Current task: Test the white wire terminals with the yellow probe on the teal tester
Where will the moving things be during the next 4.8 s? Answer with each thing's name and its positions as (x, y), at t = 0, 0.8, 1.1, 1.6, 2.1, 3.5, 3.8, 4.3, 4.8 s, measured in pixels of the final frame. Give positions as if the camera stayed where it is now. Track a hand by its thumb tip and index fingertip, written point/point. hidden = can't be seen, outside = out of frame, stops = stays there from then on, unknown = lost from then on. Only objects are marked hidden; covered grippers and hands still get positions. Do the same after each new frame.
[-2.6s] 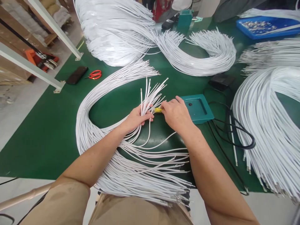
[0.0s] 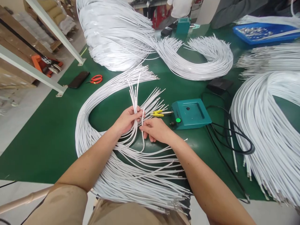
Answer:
bunch of white wires: (135, 121) (140, 120) (139, 120) (140, 121) (140, 120) (141, 123) (140, 121) stops
left hand: (144, 113)/(139, 113) (150, 118)/(144, 115) (150, 119)/(144, 116) (150, 120)/(145, 117) (149, 118)/(149, 109) (152, 120)/(151, 113) (150, 119)/(149, 112) (147, 112)/(147, 111) (150, 119)/(144, 117)
right hand: (141, 128)/(146, 136) (148, 112)/(150, 115) (149, 108)/(151, 114) (150, 108)/(151, 117) (148, 111)/(148, 114) (168, 108)/(167, 106) (172, 105)/(172, 101) (141, 144)/(146, 149) (147, 114)/(152, 120)

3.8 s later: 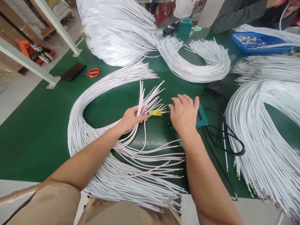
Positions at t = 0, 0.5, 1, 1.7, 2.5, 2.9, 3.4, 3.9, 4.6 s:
left hand: (148, 117)/(147, 110) (146, 110)/(146, 109) (149, 117)/(143, 115) (150, 118)/(142, 116) (150, 116)/(142, 115) (148, 115)/(141, 113) (148, 114)/(149, 106) (147, 114)/(148, 108) (150, 116)/(148, 109)
right hand: (172, 104)/(171, 100) (139, 143)/(143, 147) (146, 112)/(151, 119) (149, 107)/(151, 109) (150, 104)/(150, 113) (151, 105)/(151, 113) (150, 108)/(149, 113) (151, 111)/(149, 116) (164, 112)/(160, 112)

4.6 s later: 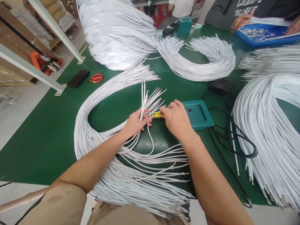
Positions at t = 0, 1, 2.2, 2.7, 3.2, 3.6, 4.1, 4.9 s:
left hand: (153, 119)/(150, 112) (149, 115)/(148, 112) (152, 120)/(146, 118) (150, 118)/(146, 116) (150, 117)/(151, 111) (152, 118)/(150, 111) (153, 120)/(151, 113) (150, 118)/(149, 115)
right hand: (166, 114)/(162, 114) (139, 143)/(142, 145) (152, 108)/(151, 115) (152, 109)/(153, 116) (153, 114)/(152, 116) (165, 114)/(162, 113) (166, 115)/(162, 118) (142, 134)/(143, 135)

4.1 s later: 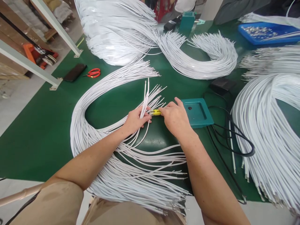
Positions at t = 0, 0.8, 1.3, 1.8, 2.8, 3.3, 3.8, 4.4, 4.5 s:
left hand: (152, 117)/(150, 110) (149, 115)/(149, 113) (152, 121)/(154, 119) (153, 117)/(150, 112) (151, 115)/(153, 105) (152, 115)/(153, 107) (152, 117)/(152, 110) (148, 114)/(147, 107) (148, 113)/(146, 107)
right hand: (166, 112)/(162, 115) (140, 131)/(142, 132) (158, 104)/(157, 106) (152, 109)/(152, 114) (152, 109)/(151, 112) (165, 111)/(163, 112) (166, 111)/(163, 114) (161, 109)/(159, 105) (145, 127)/(143, 127)

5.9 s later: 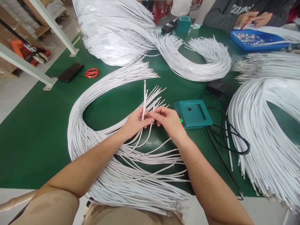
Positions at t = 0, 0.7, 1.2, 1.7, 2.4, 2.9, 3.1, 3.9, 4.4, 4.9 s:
left hand: (154, 119)/(147, 117) (152, 116)/(144, 116) (153, 120)/(147, 119) (151, 118)/(146, 116) (150, 117)/(152, 108) (151, 118)/(151, 111) (151, 119)/(150, 111) (149, 117)/(149, 112) (152, 123)/(153, 118) (150, 117)/(142, 116)
right hand: (150, 111)/(152, 114) (152, 110)/(154, 114) (153, 107)/(154, 117) (154, 109)/(153, 114) (158, 112)/(156, 108) (164, 113)/(162, 114) (165, 112)/(162, 115) (146, 124)/(145, 125) (157, 107)/(158, 114) (149, 111)/(152, 117)

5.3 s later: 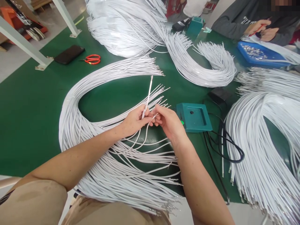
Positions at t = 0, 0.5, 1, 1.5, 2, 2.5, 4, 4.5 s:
left hand: (154, 118)/(146, 116) (153, 116)/(150, 110) (153, 115)/(156, 108) (152, 115)/(153, 107) (153, 117)/(154, 109) (152, 114)/(151, 108) (155, 115)/(152, 115) (155, 116)/(154, 119)
right hand: (156, 103)/(154, 114) (157, 107)/(154, 111) (153, 110)/(152, 112) (166, 113)/(164, 114) (167, 111)/(164, 113) (157, 115)/(154, 114) (152, 106)/(154, 110) (161, 102)/(156, 109)

